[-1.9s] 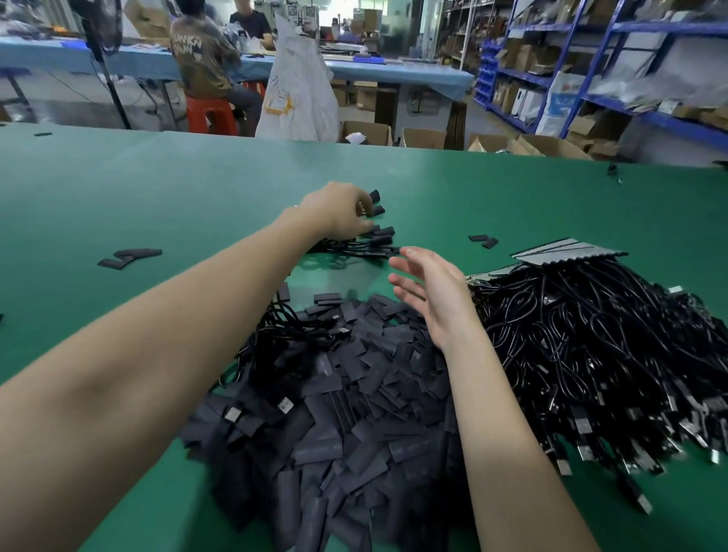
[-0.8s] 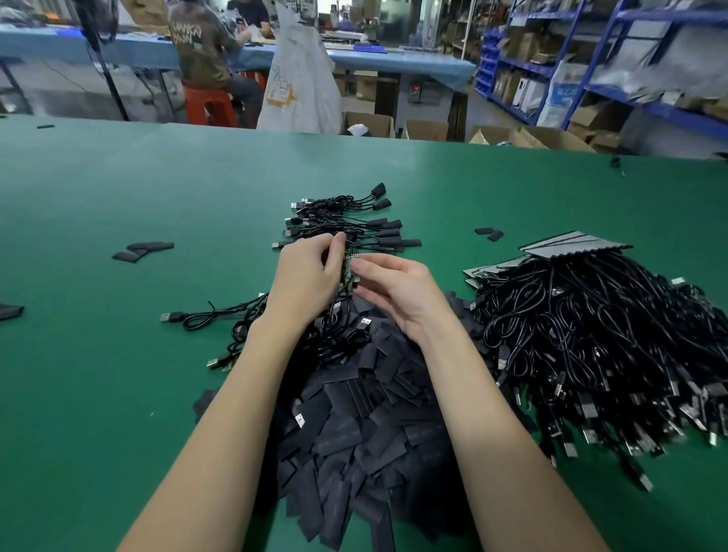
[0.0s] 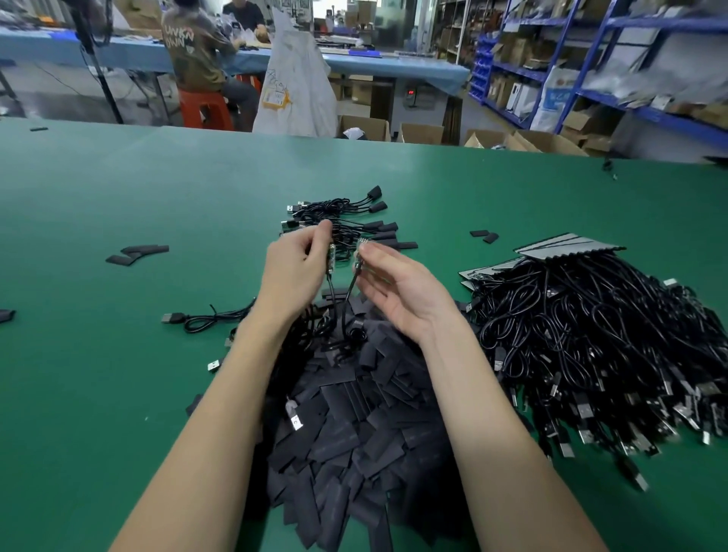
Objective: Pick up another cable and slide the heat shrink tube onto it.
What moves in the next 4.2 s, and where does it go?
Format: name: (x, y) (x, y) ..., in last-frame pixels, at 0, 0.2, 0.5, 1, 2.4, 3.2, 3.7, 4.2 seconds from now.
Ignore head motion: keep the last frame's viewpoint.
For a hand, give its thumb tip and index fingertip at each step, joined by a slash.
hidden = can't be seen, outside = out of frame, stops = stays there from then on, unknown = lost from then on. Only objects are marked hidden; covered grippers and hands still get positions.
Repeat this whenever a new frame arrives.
bunch of black USB cables on a circuit board strip: (305, 330) (277, 326) (247, 319) stops
black USB cable: (347, 313) (360, 314) (364, 301) (355, 288) (368, 263) stops
black heat shrink tube: hidden hidden hidden hidden (398, 254) (426, 237) (423, 239) (418, 242)
left hand: (327, 219)/(312, 263) (288, 220)/(299, 254) (384, 238)/(383, 228) (367, 258)/(376, 254) (383, 259)/(391, 251) stops
right hand: (357, 253)/(356, 246) (389, 245)/(392, 242) (403, 242)/(407, 235) (410, 271)/(403, 266) (401, 255)/(400, 247) (422, 244)/(425, 233) (419, 247)/(424, 235) (416, 249)/(414, 237)

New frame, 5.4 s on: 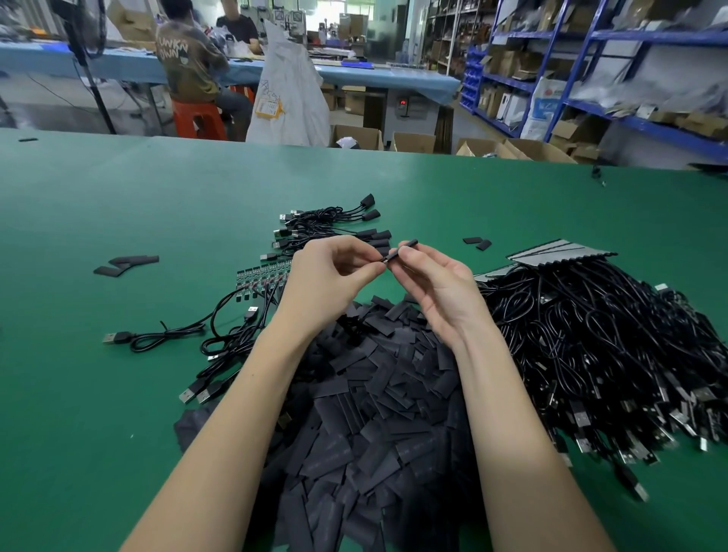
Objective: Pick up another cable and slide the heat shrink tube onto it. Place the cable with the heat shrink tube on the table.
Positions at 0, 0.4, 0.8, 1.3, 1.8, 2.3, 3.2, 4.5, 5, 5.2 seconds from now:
bunch of black USB cables on a circuit board strip: (235, 330) (235, 330) (235, 330) (235, 330) (235, 330) (235, 330) (235, 330) (264, 333) (269, 341) (269, 342)
black USB cable: (358, 273) (359, 274) (361, 275) (359, 276) (351, 306) (351, 309) (405, 197) hidden hidden hidden
black heat shrink tube: (402, 249) (402, 251) (403, 252) (400, 252) (395, 245) (394, 245) (452, 190) hidden hidden hidden
left hand: (382, 266)/(380, 263) (383, 269)/(379, 272) (385, 273)/(381, 272) (385, 268)/(381, 270) (382, 263)/(382, 266) (382, 263)/(385, 268) (406, 195)/(411, 196) (286, 223)/(298, 241) (298, 217)/(275, 263) (301, 211)/(276, 259)
right hand: (400, 254)/(399, 249) (400, 257)/(397, 249) (402, 254)/(397, 248) (399, 256)/(393, 249) (397, 239)/(401, 222) (393, 241)/(402, 221) (476, 241)/(443, 243) (318, 267)/(318, 272) (296, 273)/(304, 269) (300, 275)/(304, 271)

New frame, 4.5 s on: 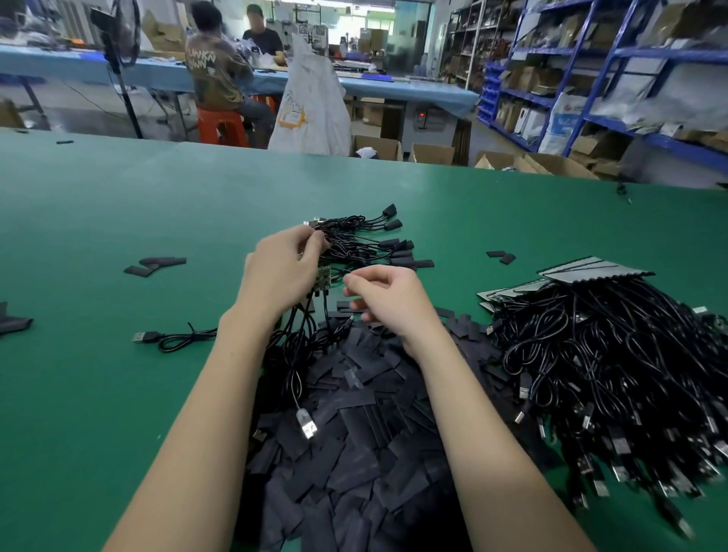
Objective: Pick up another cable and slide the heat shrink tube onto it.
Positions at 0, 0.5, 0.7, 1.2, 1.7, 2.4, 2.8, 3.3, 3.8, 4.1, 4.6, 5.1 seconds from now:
bunch of black USB cables on a circuit board strip: (293, 339) (299, 348) (300, 348) (273, 335) stops
black USB cable: hidden (334, 324) (334, 325) (379, 310) (351, 299) (359, 304) (371, 304) (371, 309) (375, 307) (379, 306) (386, 308) (386, 311)
black heat shrink tube: hidden hidden hidden hidden hidden (382, 317) (430, 287) (436, 269) (456, 261) stops
left hand: (316, 230)/(326, 249) (329, 225)/(304, 270) (333, 219)/(307, 265) (359, 230)/(362, 236) (382, 266)/(388, 256) (386, 274)/(393, 265) (403, 282)/(413, 274) (406, 281)/(420, 272) (414, 281)/(425, 273) (419, 279)/(427, 270) (428, 281)/(418, 269) (421, 279)/(420, 275)
right hand: (346, 275)/(345, 280) (325, 280)/(332, 276) (328, 282)/(332, 278) (377, 252)/(387, 250) (392, 278)/(390, 299) (378, 323)/(384, 322) (416, 281)/(431, 284) (427, 280)/(428, 266) (453, 263)/(454, 254) (447, 260)/(451, 252) (446, 263)/(443, 258) (447, 260)/(446, 257)

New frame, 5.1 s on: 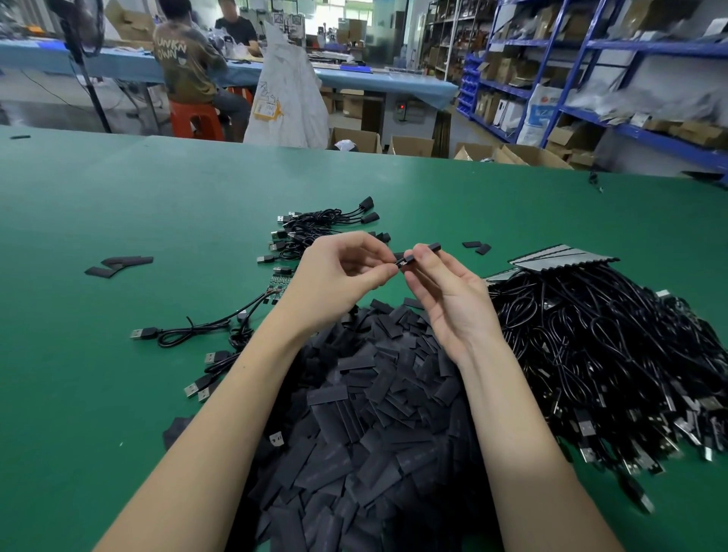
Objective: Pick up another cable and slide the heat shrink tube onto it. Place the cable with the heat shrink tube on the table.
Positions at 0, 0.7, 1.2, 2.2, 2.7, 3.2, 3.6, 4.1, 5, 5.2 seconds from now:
bunch of black USB cables on a circuit board strip: (237, 332) (237, 332) (237, 332) (237, 332) (237, 332) (237, 332) (237, 332) (237, 332) (278, 347) (277, 344)
black USB cable: (358, 305) (358, 306) (363, 309) (361, 308) (363, 306) (361, 306) (355, 308) (374, 190) hidden hidden
black heat shrink tube: (421, 253) (416, 252) (414, 249) (414, 248) (421, 247) (418, 247) (418, 258) (398, 197) hidden hidden
left hand: (392, 271)/(391, 268) (394, 270)/(392, 264) (396, 267)/(391, 262) (395, 264)/(391, 260) (394, 268)/(389, 265) (393, 264)/(391, 266) (382, 272)/(388, 268) (373, 175)/(381, 179) (329, 254)/(333, 257) (314, 248)/(325, 252)
right hand: (417, 252)/(416, 248) (409, 252)/(408, 251) (412, 245)/(422, 228) (407, 245)/(419, 230) (417, 244)/(428, 231) (413, 242)/(424, 227) (468, 244)/(457, 241) (464, 260)/(445, 259) (421, 265)/(412, 267) (380, 275)/(377, 277)

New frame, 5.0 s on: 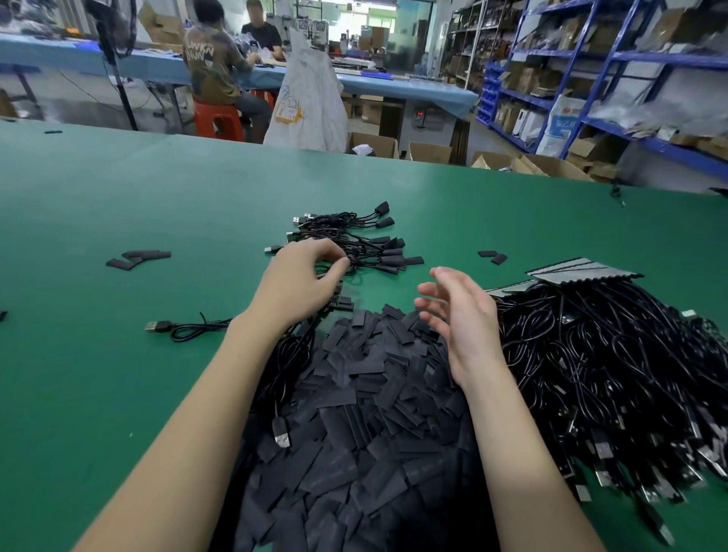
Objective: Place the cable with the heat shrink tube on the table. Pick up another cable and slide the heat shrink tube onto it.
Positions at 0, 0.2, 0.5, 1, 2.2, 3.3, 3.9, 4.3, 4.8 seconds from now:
bunch of black USB cables on a circuit board strip: (290, 347) (290, 344) (288, 347) (291, 346) (308, 357) stops
black USB cable: hidden hidden hidden hidden (363, 294) (354, 307) (358, 316) stops
black heat shrink tube: hidden hidden hidden hidden hidden (363, 348) (431, 287) (445, 270) (445, 267)
left hand: (344, 257)/(348, 260) (329, 250)/(340, 255) (333, 258)/(326, 280) (341, 242)/(315, 276) (380, 237)/(384, 244) (382, 283)/(389, 282) (402, 296)/(409, 288) stops
right hand: (436, 272)/(427, 273) (394, 280)/(391, 281) (330, 289)/(341, 293) (332, 286)/(337, 283) (387, 249)/(389, 248) (357, 359)/(362, 352) (428, 285)/(430, 270) (441, 271)/(444, 261) (442, 271)/(444, 259)

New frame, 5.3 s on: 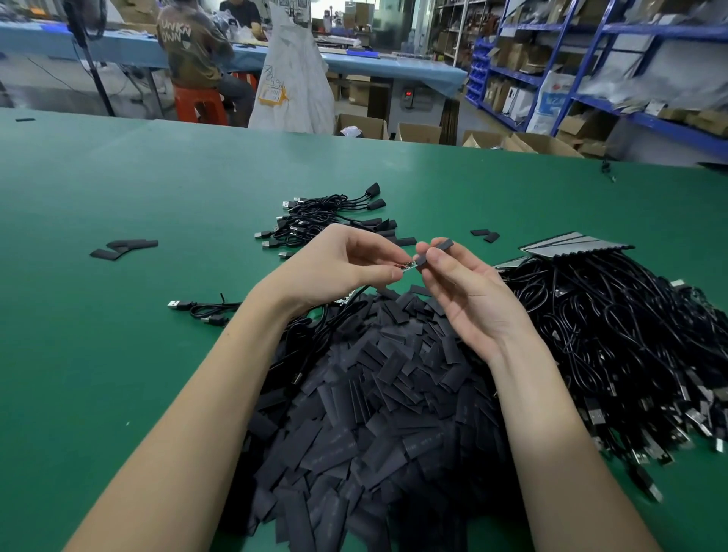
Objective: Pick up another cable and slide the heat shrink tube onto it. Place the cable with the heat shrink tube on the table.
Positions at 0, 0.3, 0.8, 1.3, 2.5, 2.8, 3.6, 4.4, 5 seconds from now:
black USB cable: (350, 302) (355, 299) (358, 300) (353, 300) (358, 305) (357, 305) (362, 303) (346, 219) (348, 232)
black heat shrink tube: (433, 252) (429, 248) (431, 247) (427, 249) (428, 245) (427, 244) (437, 244) (408, 213) (386, 237)
left hand: (398, 275)/(408, 263) (405, 268)/(399, 251) (405, 268)/(403, 263) (402, 269)/(399, 263) (406, 265)/(406, 268) (406, 264)/(406, 269) (409, 265)/(405, 269) (364, 200)/(381, 205) (355, 235)/(349, 221)
right hand: (432, 254)/(434, 243) (425, 249)/(426, 241) (430, 245)/(430, 239) (427, 247)/(426, 241) (426, 239)/(436, 227) (425, 237)/(434, 221) (435, 237)/(445, 226) (444, 251)/(432, 249) (438, 253)/(424, 251)

